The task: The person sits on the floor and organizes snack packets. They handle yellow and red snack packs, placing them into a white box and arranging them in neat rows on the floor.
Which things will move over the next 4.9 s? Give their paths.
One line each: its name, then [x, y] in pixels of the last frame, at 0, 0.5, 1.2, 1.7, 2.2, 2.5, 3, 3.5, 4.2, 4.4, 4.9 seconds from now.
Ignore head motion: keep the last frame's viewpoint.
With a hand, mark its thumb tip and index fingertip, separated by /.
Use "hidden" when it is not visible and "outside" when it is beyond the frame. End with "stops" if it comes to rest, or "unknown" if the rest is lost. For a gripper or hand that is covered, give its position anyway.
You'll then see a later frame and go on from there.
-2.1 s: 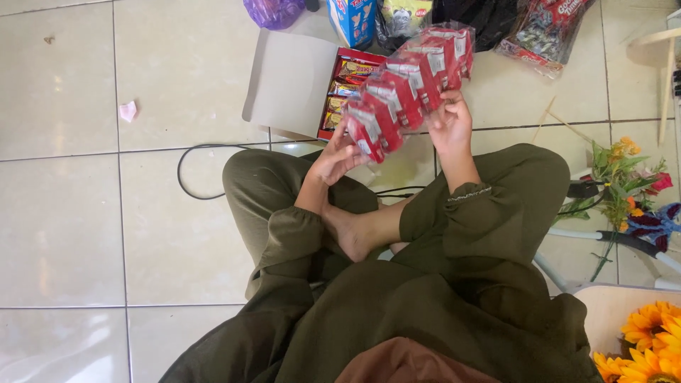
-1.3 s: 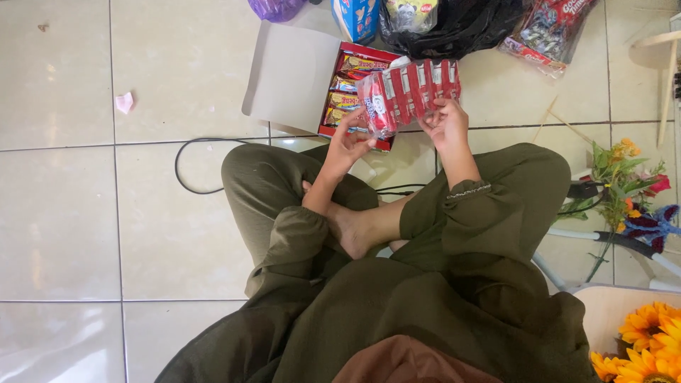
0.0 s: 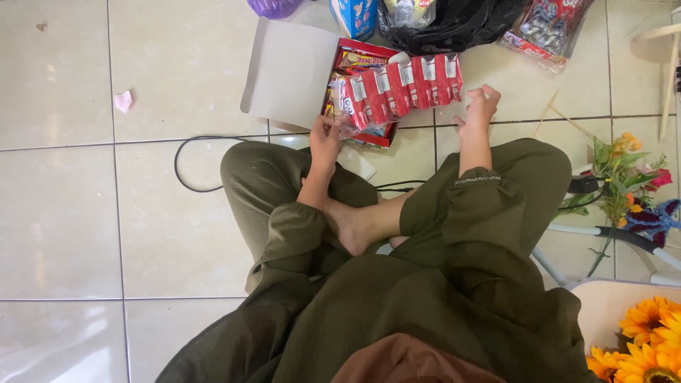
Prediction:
clear multipack of red snacks: [400, 91] [388, 96] [379, 97] [378, 94] [386, 101] [399, 114] [400, 123] [401, 122] [404, 125] [403, 125] [396, 113]
left hand: [336, 121]/[338, 124] [328, 126]/[330, 123] [309, 123]/[312, 125] [308, 121]/[307, 122] [317, 118]/[312, 110] [322, 113]/[331, 103] [325, 118]/[331, 104] [335, 130]/[333, 103] [333, 121]/[332, 127] [332, 118]/[333, 123] [327, 115]/[331, 112]
right hand: [469, 91]/[482, 88] [453, 94]/[453, 92] [462, 79]/[465, 83] [468, 80]/[469, 84] [485, 92]/[488, 91] [496, 92]/[497, 98] [512, 82]/[503, 96] [531, 83]/[501, 94] [527, 81]/[504, 82] [520, 80]/[497, 80] [471, 80]/[466, 83]

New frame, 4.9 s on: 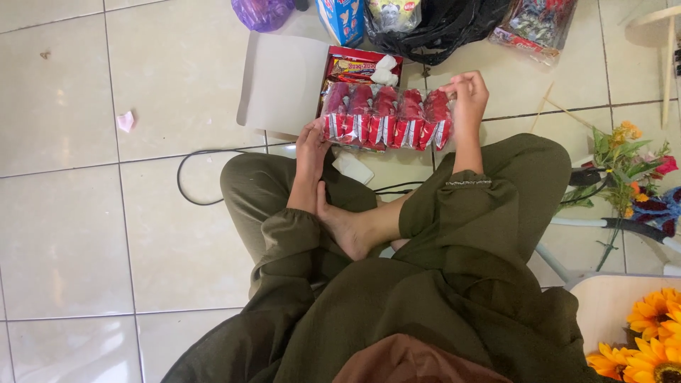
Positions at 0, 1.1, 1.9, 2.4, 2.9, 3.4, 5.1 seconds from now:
clear multipack of red snacks: [387, 117] [415, 123] [464, 96] [459, 94] [443, 105] [426, 119] [413, 146]
left hand: [319, 124]/[323, 120] [332, 134]/[332, 139] [326, 140]/[327, 126] [319, 142]/[326, 138] [307, 140]/[308, 128] [307, 142]/[307, 131] [305, 136]/[313, 128]
right hand: [459, 79]/[455, 82] [472, 64]/[463, 77] [506, 73]/[508, 68] [434, 116]/[434, 95] [445, 98]/[452, 81] [430, 116]/[441, 104] [521, 15]/[524, 7]

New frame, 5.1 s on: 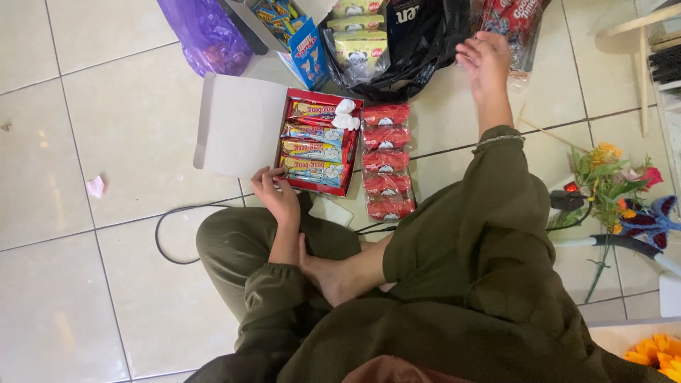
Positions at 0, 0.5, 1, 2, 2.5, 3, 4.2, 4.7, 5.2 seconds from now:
clear multipack of red snacks: hidden hidden hidden [444, 91] [372, 158] [375, 146] [377, 151] [375, 143] [399, 154]
left hand: [275, 182]/[282, 173] [284, 173]/[289, 165] [282, 174]/[287, 165] [285, 177]/[295, 160] [296, 172]/[301, 150] [309, 166]/[307, 150] [311, 168]/[313, 164] [295, 159]/[296, 163] [329, 197]/[329, 199]

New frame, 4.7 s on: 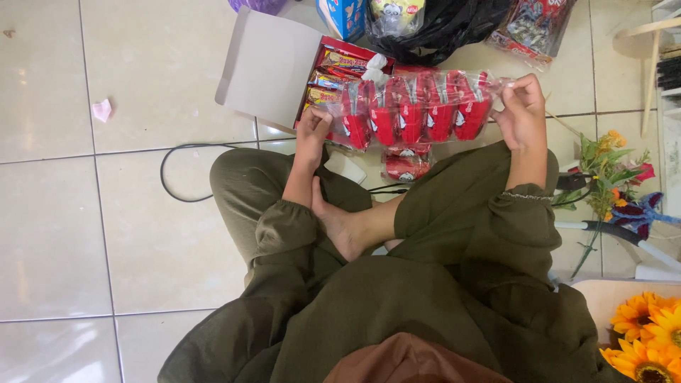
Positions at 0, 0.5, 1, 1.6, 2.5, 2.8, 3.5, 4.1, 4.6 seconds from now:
clear multipack of red snacks: [413, 109] [434, 123] [432, 145] [421, 127] [415, 111] [416, 111] [417, 105] [411, 109] [412, 109]
crumpled white tissue: [376, 68] [376, 68] [376, 68] [376, 68] [376, 68] [376, 68] [376, 68] [378, 71] [256, 105]
left hand: [328, 115]/[328, 119] [358, 157]/[358, 159] [366, 161]/[370, 149] [366, 171]/[377, 171] [395, 138]/[387, 117] [403, 139]/[396, 118] [392, 131]/[394, 113] [374, 90]/[379, 68] [259, 111]/[246, 97]
right hand: [505, 85]/[510, 88] [512, 75]/[515, 71] [498, 86]/[496, 97] [498, 69]/[495, 74] [445, 85]/[449, 97] [447, 84]/[415, 104] [453, 90]/[425, 96] [451, 86]/[435, 93] [450, 82]/[441, 92]

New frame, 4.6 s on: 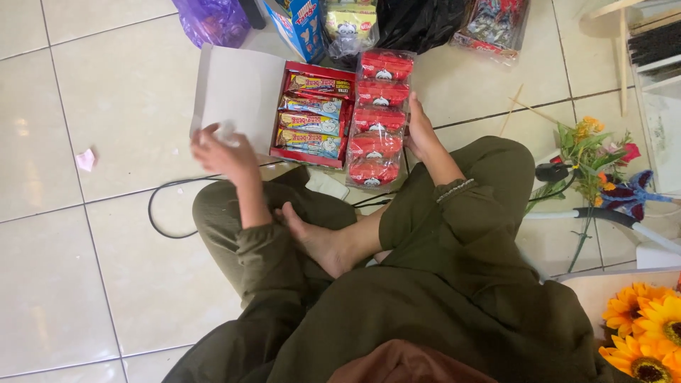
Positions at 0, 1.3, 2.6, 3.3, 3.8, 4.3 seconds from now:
Good Time cookie multipack: [492, 26] [492, 26] [470, 69] stops
left hand: [232, 140]/[216, 129] [239, 151]/[234, 136] [246, 150]/[242, 139] [242, 147]/[241, 135] [246, 148]/[245, 135] [248, 147]/[248, 134]
right hand: [412, 88]/[409, 97] [508, 50]/[518, 54] [416, 119]/[417, 130] [511, 83]/[520, 85] [517, 72]/[534, 54] [464, 76]/[477, 52]

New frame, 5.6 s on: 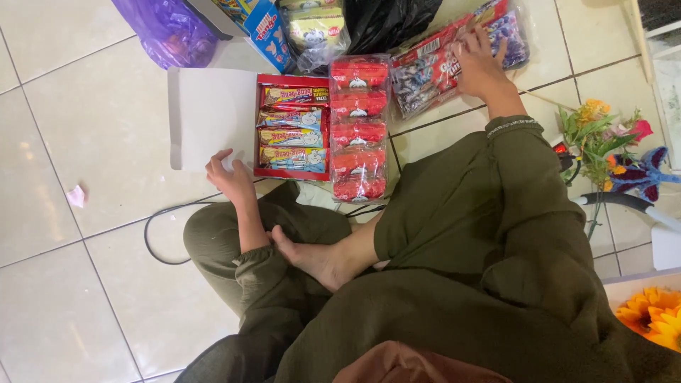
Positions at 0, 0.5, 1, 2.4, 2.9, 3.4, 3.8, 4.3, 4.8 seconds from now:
right hand: [462, 88]/[451, 51] [458, 87]/[445, 47] [468, 90]/[435, 59] [464, 66]/[456, 52] [434, 90]/[438, 58] [434, 70]/[445, 42] [464, 45]/[464, 28] [476, 45]/[471, 27] [480, 37]/[477, 30]

